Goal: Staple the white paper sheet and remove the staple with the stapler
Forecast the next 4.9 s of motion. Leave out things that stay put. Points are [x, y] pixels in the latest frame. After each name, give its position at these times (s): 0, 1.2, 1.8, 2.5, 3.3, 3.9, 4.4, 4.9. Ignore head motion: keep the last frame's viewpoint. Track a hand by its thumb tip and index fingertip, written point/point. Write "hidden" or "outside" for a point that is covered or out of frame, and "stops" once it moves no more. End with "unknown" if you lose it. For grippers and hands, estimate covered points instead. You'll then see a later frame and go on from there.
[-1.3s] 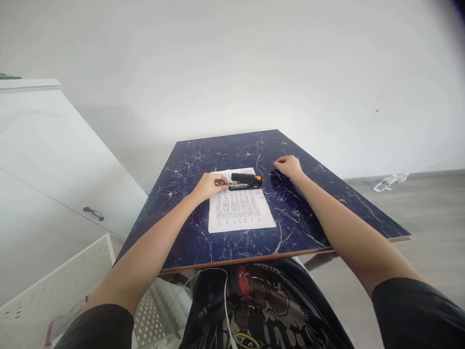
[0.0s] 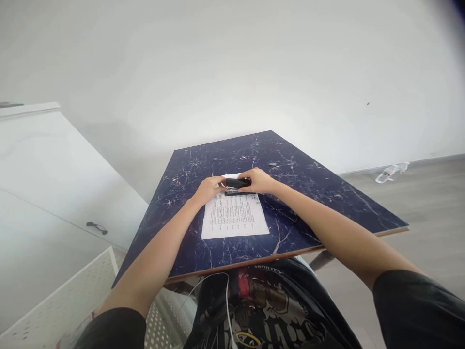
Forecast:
black stapler with orange end: [238, 185] [266, 174] [261, 177] [259, 178] [255, 180] [253, 181] [251, 182] [255, 178]
white printed paper sheet: [235, 207] [225, 199] [229, 198] [230, 197] [231, 199] [231, 199] [231, 199] [234, 202]
left hand: [224, 187]/[227, 185] [212, 182]/[216, 178] [214, 180]/[218, 176] [215, 180]/[219, 175] [215, 181]/[219, 177] [215, 181]/[218, 177] [215, 182]/[219, 178] [214, 185]/[219, 182]
right hand: [239, 191]/[235, 184] [258, 174]/[260, 173] [252, 182]/[259, 180] [251, 167]/[262, 176] [247, 168]/[255, 179] [246, 170]/[252, 180] [245, 173]/[251, 182] [250, 166]/[254, 176]

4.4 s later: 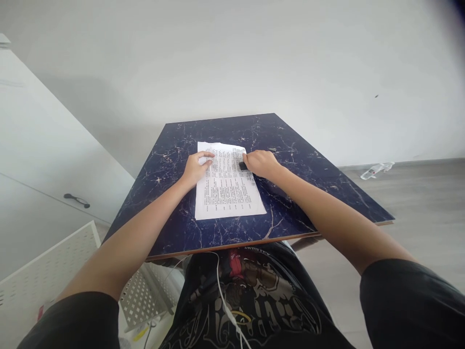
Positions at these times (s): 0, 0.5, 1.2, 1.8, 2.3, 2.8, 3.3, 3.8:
black stapler with orange end: [249, 166] [254, 162] [266, 160] [266, 159] [265, 155] [227, 175] [243, 177] [237, 176]
white printed paper sheet: [227, 181] [229, 185] [230, 184] [228, 188] [229, 189] [229, 189] [245, 189] [293, 187]
left hand: [211, 162]/[215, 157] [209, 165]/[214, 162] [232, 178]/[238, 170] [230, 181]/[240, 171] [229, 181]/[241, 172] [198, 157]/[204, 160] [205, 161]/[209, 163] [205, 160]/[209, 163]
right hand: [244, 155]/[249, 165] [250, 148]/[253, 159] [260, 143]/[263, 156] [258, 144]/[262, 156] [262, 162]/[264, 157] [224, 181]/[227, 175] [243, 185]/[241, 179] unknown

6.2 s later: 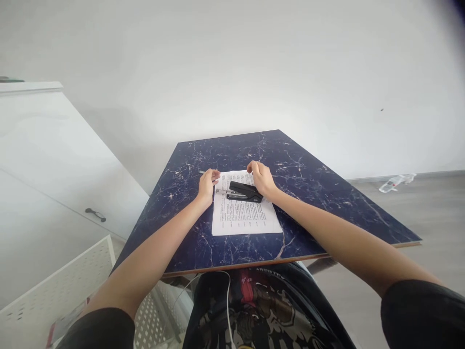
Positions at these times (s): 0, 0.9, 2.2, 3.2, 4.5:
black stapler with orange end: [245, 192] [242, 173] [246, 187] stops
small silver strip of staples: hidden hidden [236, 176] [268, 166] hidden
left hand: [211, 170]/[218, 173] [218, 165]/[226, 173] [233, 179]/[229, 174] [208, 175]/[211, 173] [228, 192]/[230, 187]
right hand: [253, 164]/[249, 174] [248, 175]/[233, 171] [238, 176]/[234, 176] [267, 166]/[265, 166] [266, 170]/[262, 171]

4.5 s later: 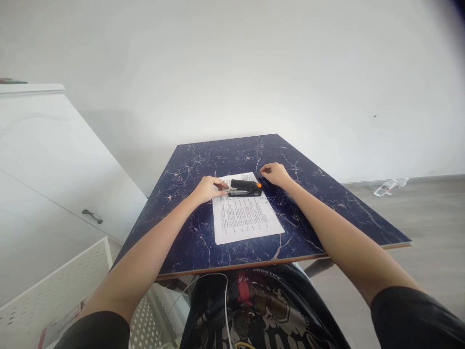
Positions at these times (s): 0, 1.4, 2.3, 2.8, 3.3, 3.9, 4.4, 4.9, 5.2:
black stapler with orange end: [246, 188] [242, 191] [266, 182] [262, 184] stops
left hand: [227, 194]/[229, 189] [233, 194]/[234, 186] [225, 186]/[225, 179] [225, 186]/[225, 179] [224, 184]/[224, 177] [223, 182]/[222, 174] [223, 182]/[222, 174] [223, 184]/[224, 180] [223, 183]/[223, 179]
right hand: [264, 173]/[260, 174] [241, 197]/[243, 194] [265, 187]/[259, 182] [253, 174]/[266, 182] [250, 177]/[265, 184] [250, 177]/[266, 183] [257, 169]/[268, 176] [255, 170]/[268, 176] [252, 172]/[265, 178]

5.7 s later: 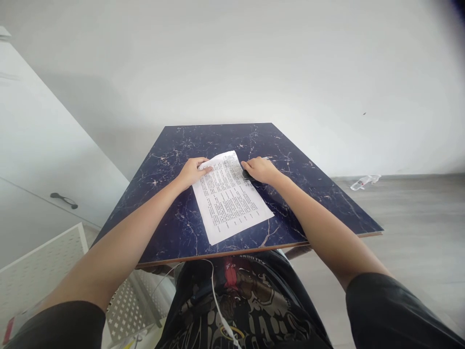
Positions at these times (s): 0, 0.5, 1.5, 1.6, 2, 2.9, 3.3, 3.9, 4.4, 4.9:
black stapler with orange end: [250, 175] [249, 177] [267, 171] stops
left hand: [213, 169]/[213, 166] [213, 169]/[214, 166] [211, 172]/[213, 169] [211, 172]/[213, 169] [210, 172]/[213, 169] [210, 172]/[212, 170] [210, 172]/[213, 170] [212, 170]/[220, 168] [228, 186]/[237, 178] [228, 186]/[234, 177]
right hand: [243, 162]/[250, 174] [240, 168]/[247, 176] [232, 177]/[231, 180] [228, 188]/[224, 193] [241, 202]/[238, 203] [231, 222]/[224, 203] [237, 249]/[224, 217] [310, 210]/[299, 202] [275, 151]/[271, 152] [269, 178]/[265, 172]

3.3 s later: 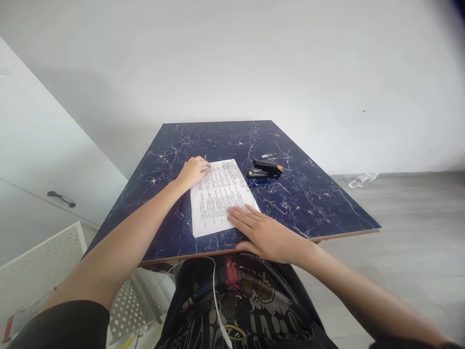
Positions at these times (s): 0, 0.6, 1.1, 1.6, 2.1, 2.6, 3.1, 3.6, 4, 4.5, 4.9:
black stapler with orange end: [266, 170] [266, 170] [266, 170] [268, 168] [263, 163] [224, 189] [293, 189] [189, 187] stops
white printed paper sheet: [222, 196] [222, 196] [222, 196] [222, 196] [222, 196] [227, 200] [292, 198] [292, 195] [249, 192] [186, 196] [187, 197]
left hand: [210, 170]/[212, 168] [212, 168]/[220, 166] [228, 184]/[236, 176] [228, 184]/[234, 175] [223, 179]/[228, 172] [196, 164]/[206, 163] [196, 166]/[207, 165] [195, 166]/[206, 166] [173, 159]/[180, 155] [158, 158]/[161, 152] [157, 157]/[161, 151]
right hand: [237, 247]/[225, 215] [310, 208]/[299, 200] [276, 149]/[271, 149] [269, 175]/[265, 170] [263, 172]/[263, 168] [228, 198]/[223, 193] [305, 189]/[283, 179] [267, 174]/[258, 160] [227, 171]/[225, 158] [169, 174]/[172, 163] [174, 178]/[166, 173]

